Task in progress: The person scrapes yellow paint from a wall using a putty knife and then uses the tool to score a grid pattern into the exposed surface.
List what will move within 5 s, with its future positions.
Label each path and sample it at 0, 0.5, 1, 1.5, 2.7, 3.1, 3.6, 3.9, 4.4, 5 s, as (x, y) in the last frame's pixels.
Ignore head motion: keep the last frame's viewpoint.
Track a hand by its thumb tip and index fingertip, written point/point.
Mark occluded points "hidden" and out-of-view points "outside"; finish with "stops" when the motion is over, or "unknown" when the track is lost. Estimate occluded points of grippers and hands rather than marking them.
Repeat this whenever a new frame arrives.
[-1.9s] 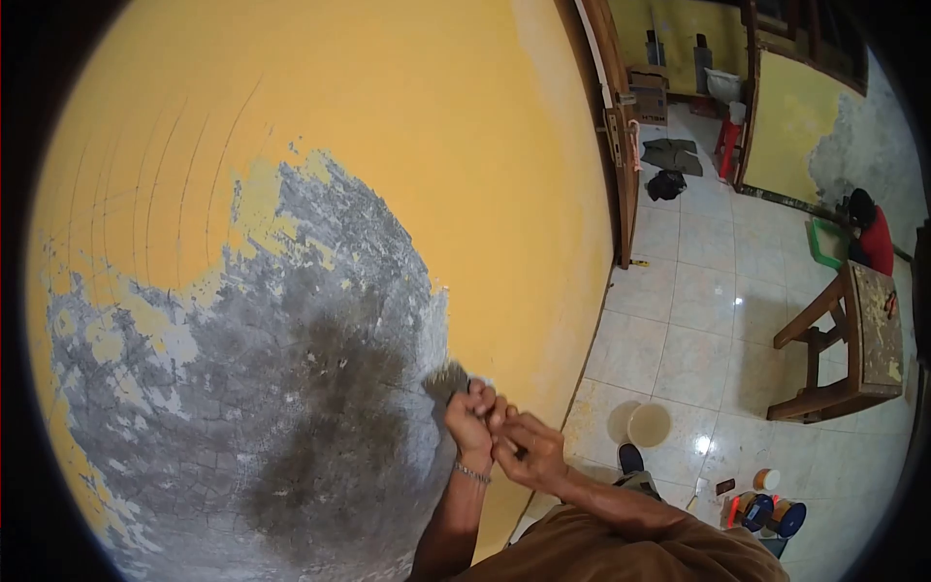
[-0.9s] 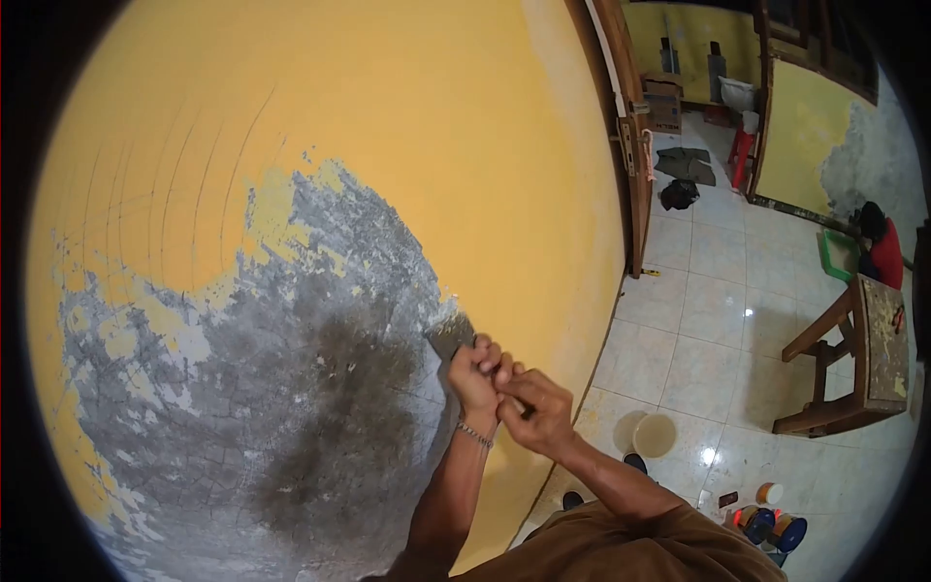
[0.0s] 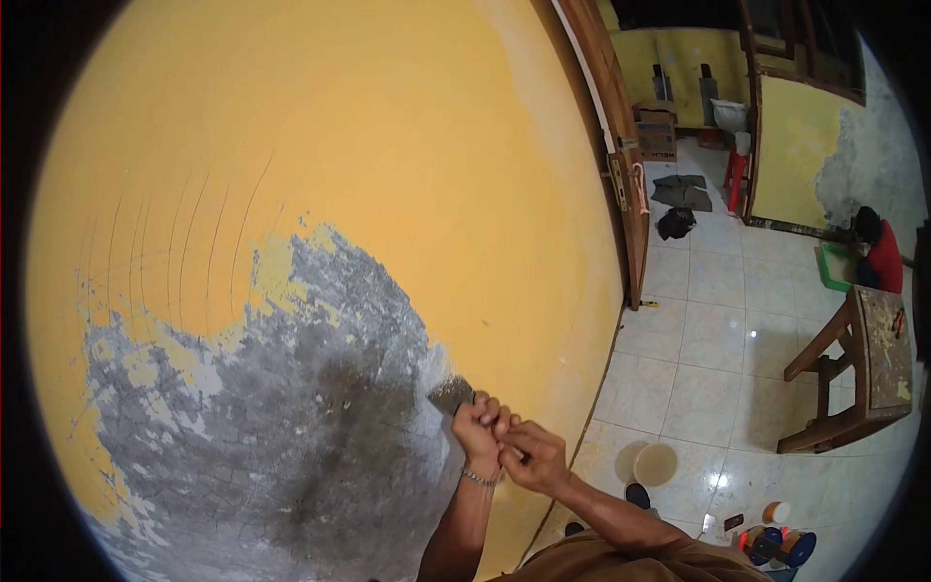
metal putty knife with wooden handle: (458, 399) (439, 338) (449, 367) (442, 355) (440, 378) (436, 382) (403, 330) (411, 322) (454, 366) (442, 339)
left hand: (477, 399)/(482, 408) (461, 342)/(464, 352) (467, 370)/(475, 376) (461, 359)/(467, 363) (456, 363)/(462, 379) (454, 387)/(461, 390) (424, 336)/(432, 344) (436, 325)/(442, 333) (476, 364)/(478, 378) (468, 344)/(472, 356)
right hand: (506, 439)/(503, 427) (489, 393)/(487, 380) (501, 419)/(497, 404) (493, 406)/(485, 395) (496, 422)/(487, 408) (488, 435)/(483, 425) (466, 393)/(457, 374) (472, 381)/(466, 367) (511, 410)/(504, 395) (505, 394)/(499, 382)

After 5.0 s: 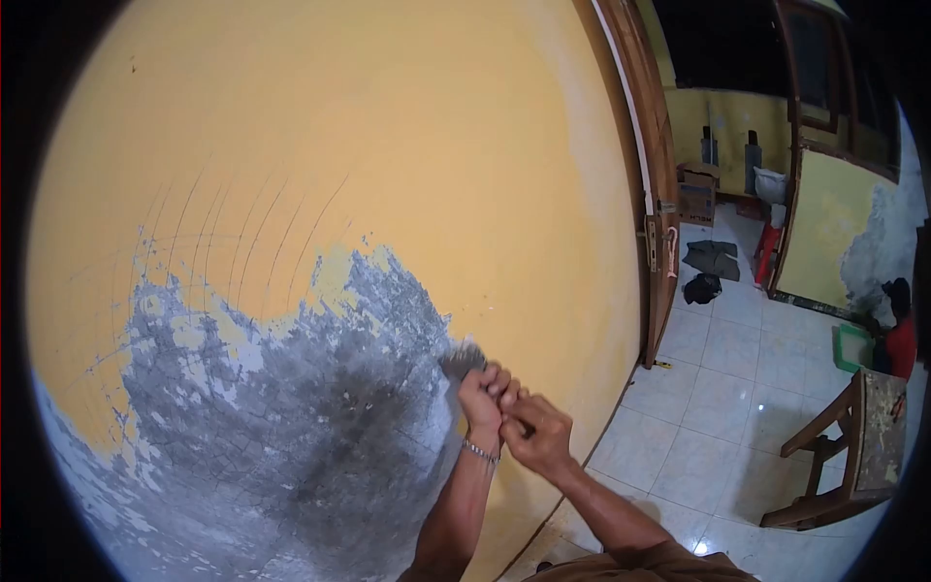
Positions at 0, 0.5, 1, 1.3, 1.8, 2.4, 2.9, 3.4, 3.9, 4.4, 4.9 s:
metal putty knife with wooden handle: (467, 365) (469, 412) (459, 440) (463, 395) (470, 391) (460, 375) (450, 324) (471, 375) (467, 345) (468, 348) (474, 360)
left hand: (489, 374)/(490, 385) (490, 415)/(489, 424) (481, 449)/(481, 449) (480, 405)/(482, 411) (491, 392)/(492, 405) (481, 375)/(486, 383) (470, 329)/(474, 340) (491, 375)/(493, 389) (486, 350)/(487, 361) (486, 348)/(487, 362) (499, 360)/(500, 372)
right hand: (513, 424)/(509, 412) (510, 456)/(507, 444) (503, 489)/(498, 477) (492, 455)/(491, 441) (511, 430)/(507, 424) (510, 423)/(507, 407) (500, 382)/(495, 370) (515, 415)/(512, 410) (512, 395)/(508, 387) (514, 394)/(510, 386) (529, 402)/(525, 392)

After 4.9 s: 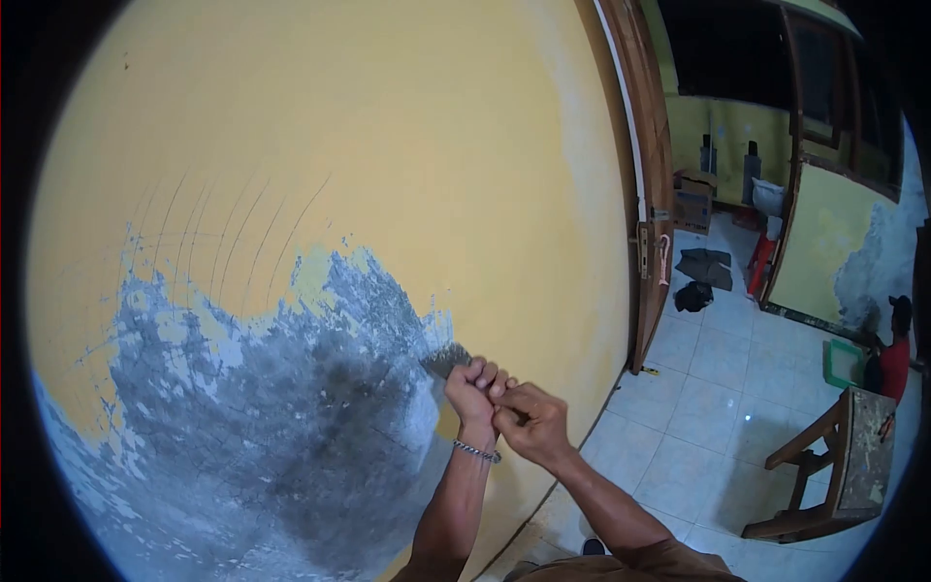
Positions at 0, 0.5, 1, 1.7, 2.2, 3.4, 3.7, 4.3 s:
metal putty knife with wooden handle: (451, 364) (451, 424) (439, 395) (449, 312) (464, 345) (440, 475) (429, 451) (434, 432)
left hand: (476, 364)/(476, 376) (470, 430)/(472, 433) (456, 393)/(458, 401) (439, 571)/(450, 571) outside (437, 475)/(459, 471) (445, 440)/(459, 444) (446, 425)/(461, 430)
right hand: (503, 409)/(500, 398) (491, 470)/(488, 461) (473, 442)/(470, 438) (465, 351)/(474, 346) (479, 378)/(489, 375) (452, 501)/(460, 490) (455, 497)/(462, 487) (456, 479)/(464, 471)

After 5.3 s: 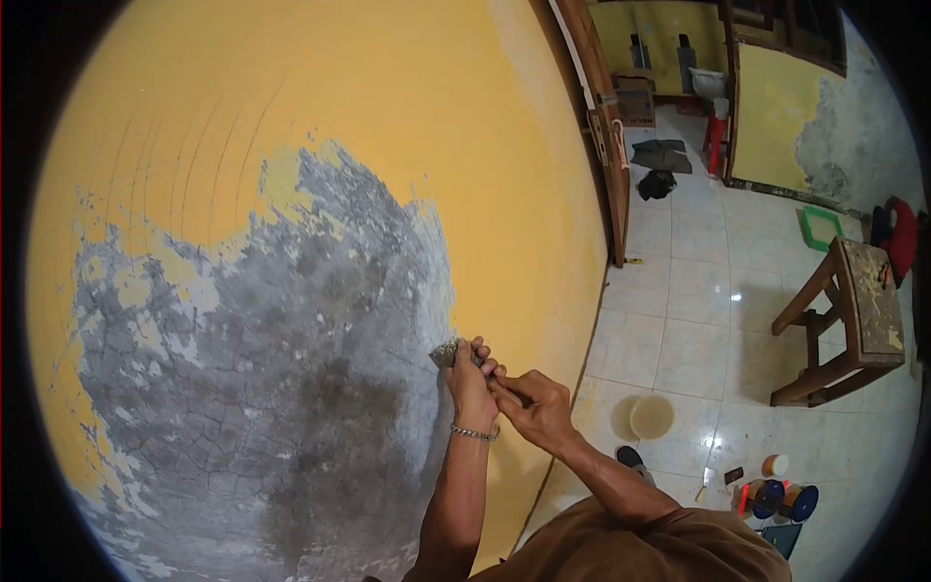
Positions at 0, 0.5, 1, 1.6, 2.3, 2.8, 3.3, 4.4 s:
metal putty knife with wooden handle: (452, 355) (453, 346) (455, 335) (456, 321) (475, 388) (468, 267) (468, 333) (440, 367)
left hand: (464, 339)/(480, 339) (465, 330)/(483, 330) (464, 318)/(482, 321) (469, 313)/(486, 315) (467, 373)/(485, 375) (484, 468)/(501, 469) (491, 531)/(490, 537) (492, 547)/(490, 548)
right hand: (503, 395)/(506, 380) (504, 382)/(508, 370) (504, 375)/(507, 357) (507, 365)/(511, 355) (495, 430)/(498, 420) (488, 300)/(490, 295) (489, 364)/(492, 364) (462, 398)/(465, 380)

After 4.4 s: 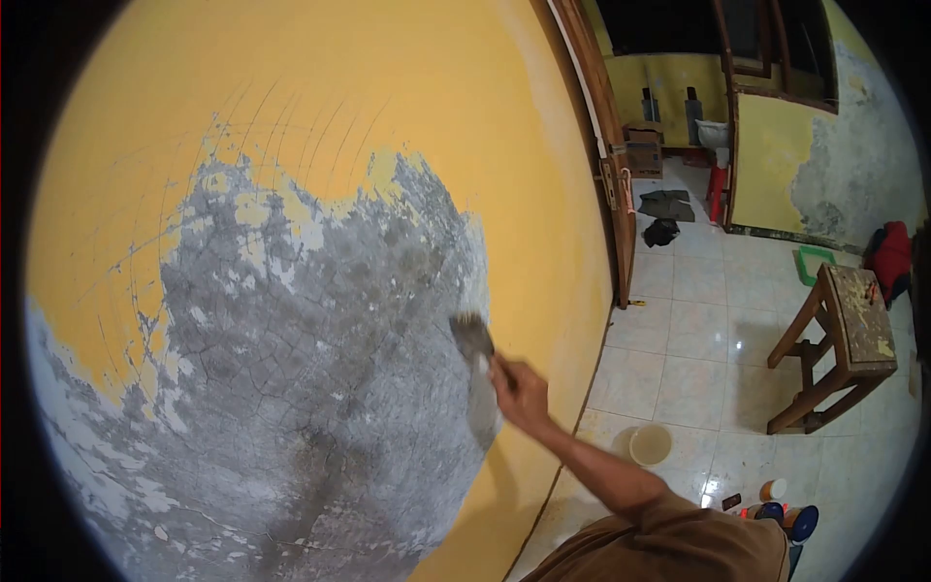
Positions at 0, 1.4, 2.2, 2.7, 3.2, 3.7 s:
metal putty knife with wooden handle: (477, 343) (578, 349) (603, 383) (600, 384) (602, 382) (596, 377)
left hand: (494, 552)/(492, 554) (541, 407)/(527, 390) (601, 371)/(594, 347) (600, 378)/(580, 354) (591, 395)/(572, 366) (579, 365)/(557, 368)
right hand: (494, 370)/(497, 357) (598, 372)/(601, 352) (615, 409)/(619, 391) (612, 415)/(617, 397) (618, 405)/(622, 391) (614, 405)/(619, 387)

